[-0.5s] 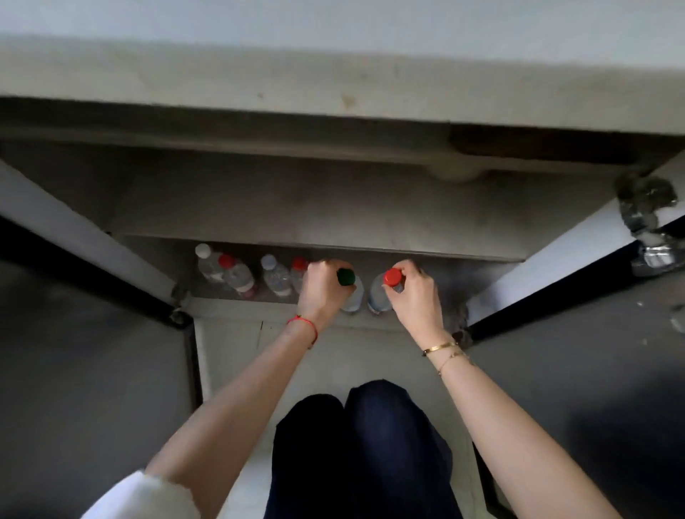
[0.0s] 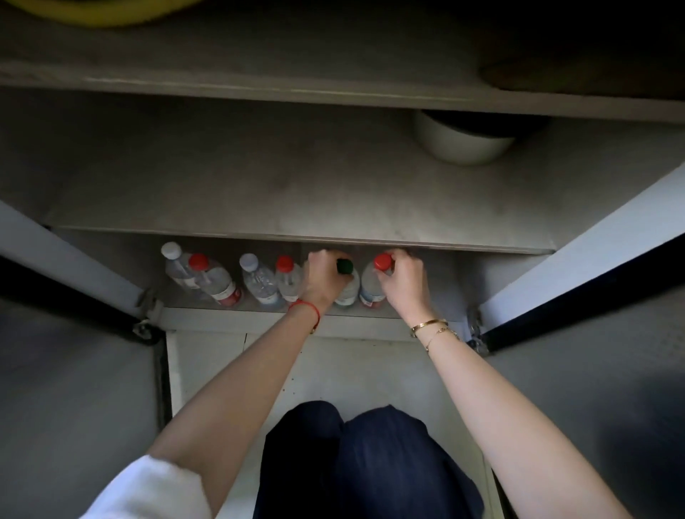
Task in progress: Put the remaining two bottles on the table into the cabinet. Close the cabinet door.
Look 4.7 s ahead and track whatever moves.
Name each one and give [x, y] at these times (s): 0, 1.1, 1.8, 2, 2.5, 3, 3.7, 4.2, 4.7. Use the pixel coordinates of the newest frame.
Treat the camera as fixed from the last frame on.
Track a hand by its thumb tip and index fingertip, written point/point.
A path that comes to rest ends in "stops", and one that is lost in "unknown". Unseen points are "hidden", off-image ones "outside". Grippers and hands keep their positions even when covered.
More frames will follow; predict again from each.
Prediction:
green-capped plastic bottle: [346, 285] [342, 300] stops
red-capped plastic bottle: [374, 281] [375, 300] stops
grey cabinet door with vents: [70, 391] [70, 391] [70, 391] [70, 391] outside outside outside [45, 286] [16, 295]
left hand: [349, 271]/[351, 259] [300, 270]/[294, 248] [71, 501]/[1, 448] outside unknown
right hand: [376, 271]/[385, 258] [348, 270]/[355, 250] [161, 416]/[169, 335] outside unknown

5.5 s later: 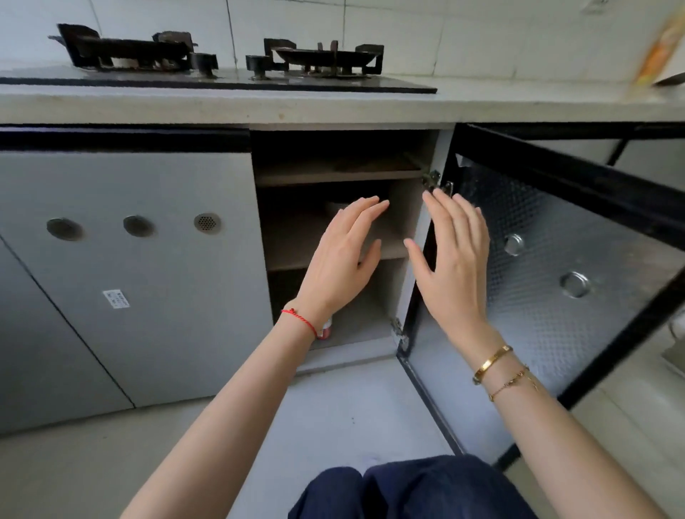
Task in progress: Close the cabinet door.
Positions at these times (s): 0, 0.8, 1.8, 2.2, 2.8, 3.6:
grey cabinet door with vents: [541, 294] [549, 311] [458, 332] [392, 318] [354, 259] [355, 233]
left hand: [375, 240]/[382, 202] [653, 204]/[670, 185] [451, 242]/[452, 187] [342, 260]/[328, 209] [268, 240]/[250, 191] [253, 228]/[232, 182]
right hand: [413, 234]/[433, 193] [667, 287]/outside [472, 267]/[506, 203] [365, 231]/[358, 181] [269, 196]/[268, 139] [255, 174]/[255, 125]

